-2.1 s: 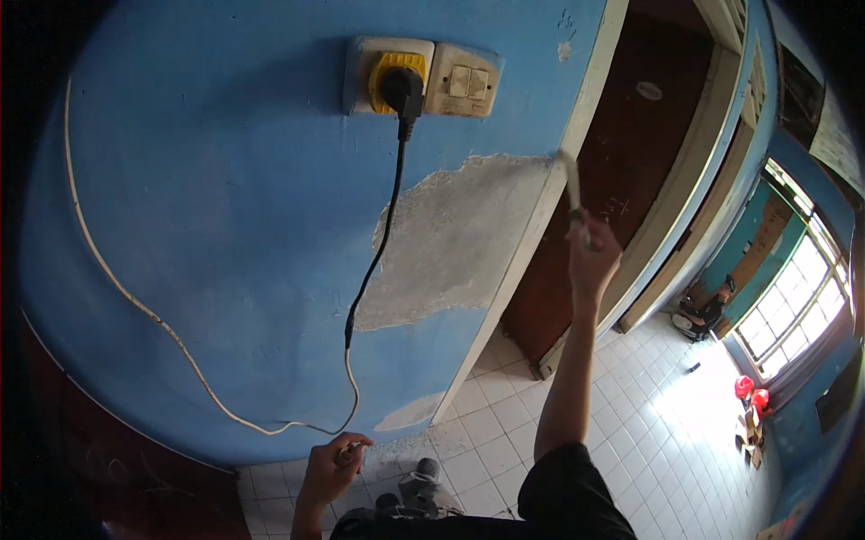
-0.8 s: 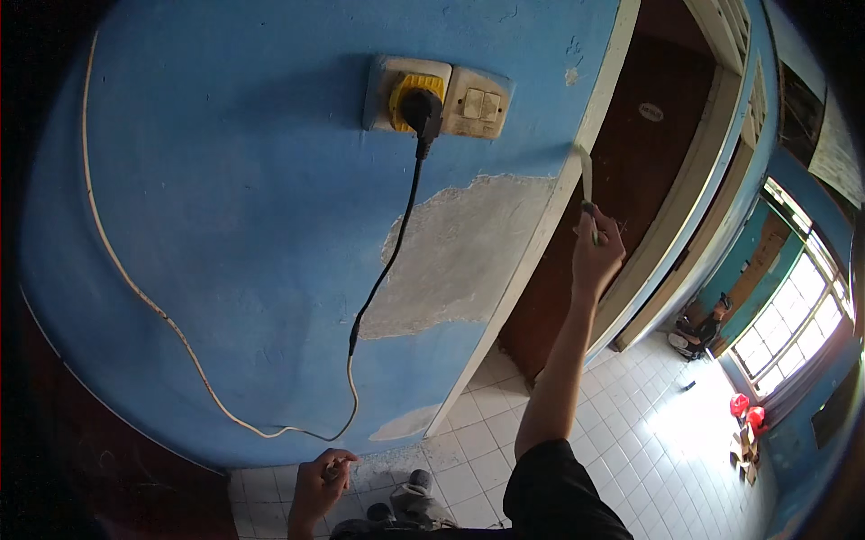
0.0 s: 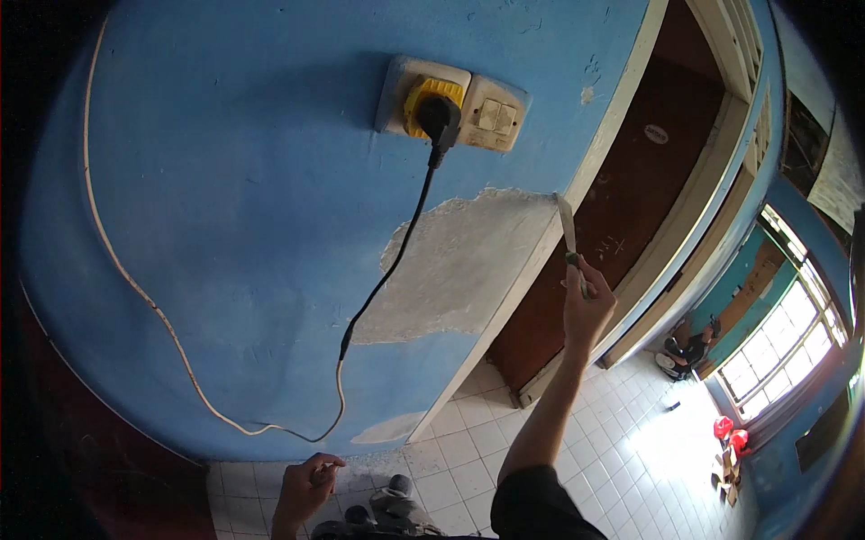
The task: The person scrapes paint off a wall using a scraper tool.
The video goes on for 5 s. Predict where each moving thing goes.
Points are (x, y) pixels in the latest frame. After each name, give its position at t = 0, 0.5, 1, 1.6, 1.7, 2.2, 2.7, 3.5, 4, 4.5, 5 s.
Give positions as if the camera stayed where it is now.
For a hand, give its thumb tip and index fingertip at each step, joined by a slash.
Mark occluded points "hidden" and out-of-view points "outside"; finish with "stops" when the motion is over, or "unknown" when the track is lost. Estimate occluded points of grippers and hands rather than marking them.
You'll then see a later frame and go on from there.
metal scraper with green-black handle: (572, 252) (571, 272) (555, 295) (562, 248) (569, 255) (577, 236) (560, 279) (578, 220) (559, 280) (551, 259) (491, 396)
small cylindrical vape-like object: (320, 474) (334, 475) (346, 478) (358, 476) (359, 473) (348, 469) (341, 469) (356, 474) (355, 473) (349, 480) (334, 489)
left hand: (334, 468)/(339, 464) (349, 470)/(356, 467) (359, 474)/(366, 470) (371, 473)/(377, 469) (374, 472)/(380, 468) (364, 468)/(370, 464) (354, 463)/(361, 461) (368, 472)/(375, 467) (371, 470)/(377, 463) (369, 476)/(376, 472) (346, 483)/(352, 479)
right hand: (570, 269)/(577, 257) (572, 291)/(578, 280) (558, 308)/(564, 297) (565, 274)/(572, 266) (569, 276)/(577, 266) (579, 259)/(585, 247) (562, 298)/(568, 287) (579, 246)/(586, 236) (561, 293)/(569, 280) (561, 274)/(572, 261) (485, 397)/(492, 381)

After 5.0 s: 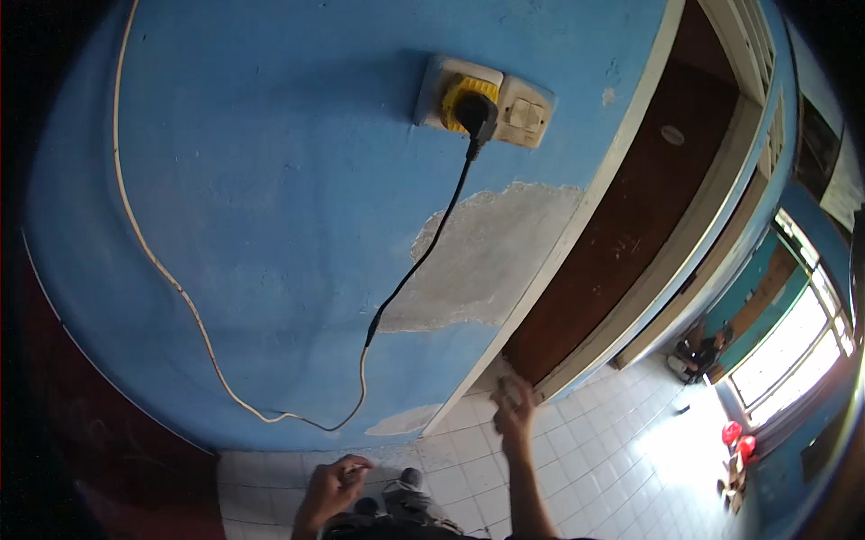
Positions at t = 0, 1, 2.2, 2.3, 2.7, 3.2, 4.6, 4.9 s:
metal scraper with green-black handle: (508, 386) (590, 245) (451, 437) (443, 446) (467, 510) outside outside (418, 527)
small cylindrical vape-like object: (350, 475) (349, 452) hidden hidden hidden hidden hidden (376, 520)
left hand: (362, 470)/(368, 466) (362, 449)/(368, 446) (370, 489)/(379, 483) (379, 478)/(389, 473) (407, 530)/(417, 523) outside outside (388, 518)/(364, 492)
right hand: (502, 387)/(509, 372) (593, 265)/(597, 259) (430, 485)/(420, 482) (451, 470)/(438, 466) (484, 535)/(477, 537) outside outside (436, 539)/(439, 522)

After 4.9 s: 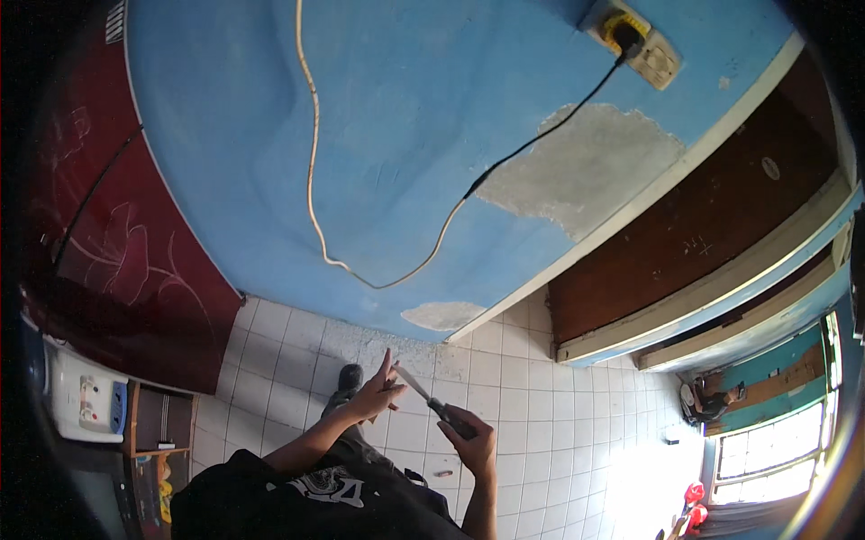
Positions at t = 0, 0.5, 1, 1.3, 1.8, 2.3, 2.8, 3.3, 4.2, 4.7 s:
metal scraper with green-black handle: (431, 401) (555, 258) (538, 234) (506, 285) (438, 316) (471, 299) (517, 232) (528, 219) (545, 219) (542, 214)
small cylindrical vape-like object: (389, 385) (398, 271) (433, 254) (436, 263) (397, 262) (404, 266) (447, 267) (455, 263) (440, 300) (436, 309)
left hand: (403, 386)/(390, 353) (416, 269)/(422, 247) (448, 259)/(460, 247) (450, 266)/(463, 269) (410, 267)/(421, 270) (419, 271)/(428, 277) (461, 274)/(469, 278) (469, 267)/(475, 260) (454, 300)/(455, 294) (448, 309)/(450, 301)
right hand: (442, 421)/(452, 403) (560, 279)/(570, 269) (549, 257)/(558, 250) (511, 292)/(520, 290) (448, 317)/(446, 320) (483, 300)/(484, 301) (511, 259)/(516, 262) (510, 263)/(510, 256) (558, 280)/(556, 267) (551, 282)/(545, 266)

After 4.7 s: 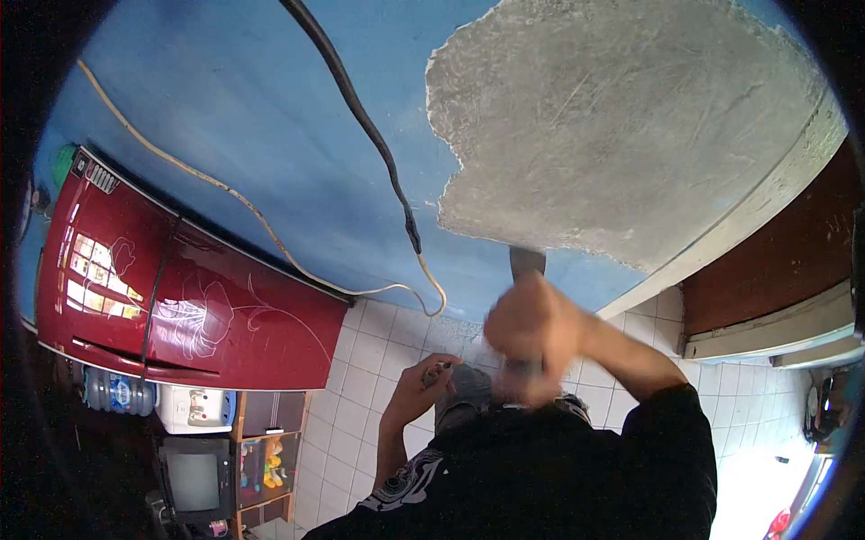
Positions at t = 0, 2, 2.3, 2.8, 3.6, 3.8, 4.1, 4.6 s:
metal scraper with green-black handle: (527, 271) (496, 292) (472, 266) (450, 267) (446, 269) (421, 309) (440, 280) (430, 305)
left hand: (448, 374)/(456, 362) (453, 382)/(455, 367) (446, 381)/(448, 368) (439, 383)/(441, 372) stops
right hand: (508, 407)/(514, 373) (438, 429)/(454, 393) (413, 397)/(429, 367) (382, 390)/(400, 360) (369, 390)/(386, 360) (375, 407)/(395, 375) (392, 403)/(401, 369) (384, 409)/(399, 380)

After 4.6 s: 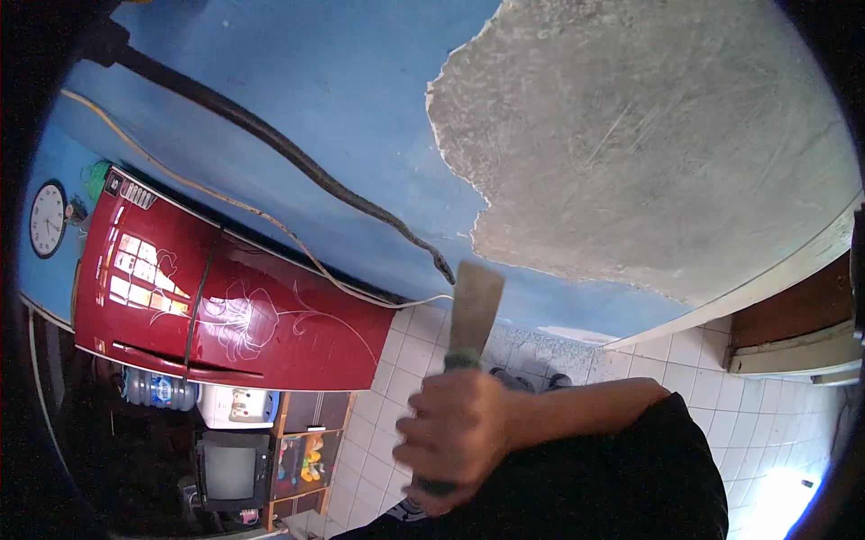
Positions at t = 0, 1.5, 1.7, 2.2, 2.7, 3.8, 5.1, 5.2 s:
metal scraper with green-black handle: (468, 340) (445, 342) (485, 338) (473, 336) (457, 320) (456, 339) (632, 362) (623, 340)
small cylindrical vape-like object: hidden (506, 374) (506, 380) (506, 377) (506, 378) (512, 381) (508, 397) (512, 392)
left hand: (480, 390)/(483, 387) (510, 380)/(516, 367) (509, 381)/(514, 369) (509, 382)/(514, 369) (513, 385)/(517, 373) (515, 387)/(520, 372) (520, 397)/(525, 382) (518, 396)/(525, 382)
right hand: (411, 442)/(430, 415) (489, 475)/(477, 421) (510, 430)/(510, 386) (489, 417)/(493, 383) (484, 401)/(483, 365) (466, 426)/(482, 390) (593, 471)/(622, 455) (572, 450)/(607, 443)

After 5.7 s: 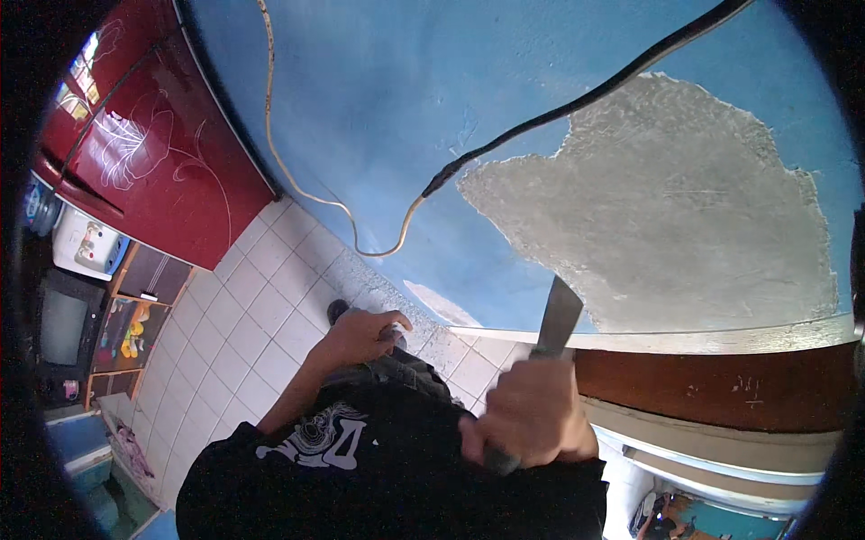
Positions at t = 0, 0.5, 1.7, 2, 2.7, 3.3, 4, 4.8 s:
metal scraper with green-black handle: (551, 340) (529, 325) (446, 362) (464, 389) (436, 470) (364, 416) (431, 309) (449, 265)
small cylindrical vape-like object: (389, 332) (387, 331) (389, 328) (421, 333) (422, 421) (410, 381) (392, 311) (411, 233)
left hand: (395, 336)/(406, 326) (391, 338)/(401, 322) (394, 334)/(404, 321) (424, 342)/(438, 333) (427, 439)/(415, 437) (391, 403)/(391, 409) (407, 329)/(422, 307) (431, 249)/(460, 255)
right hand: (470, 409)/(478, 401) (447, 387)/(471, 394) (421, 354)/(438, 359) (448, 373)/(455, 383) (435, 456)/(443, 455) (356, 433)/(378, 427) (431, 328)/(409, 302) (417, 268)/(448, 275)

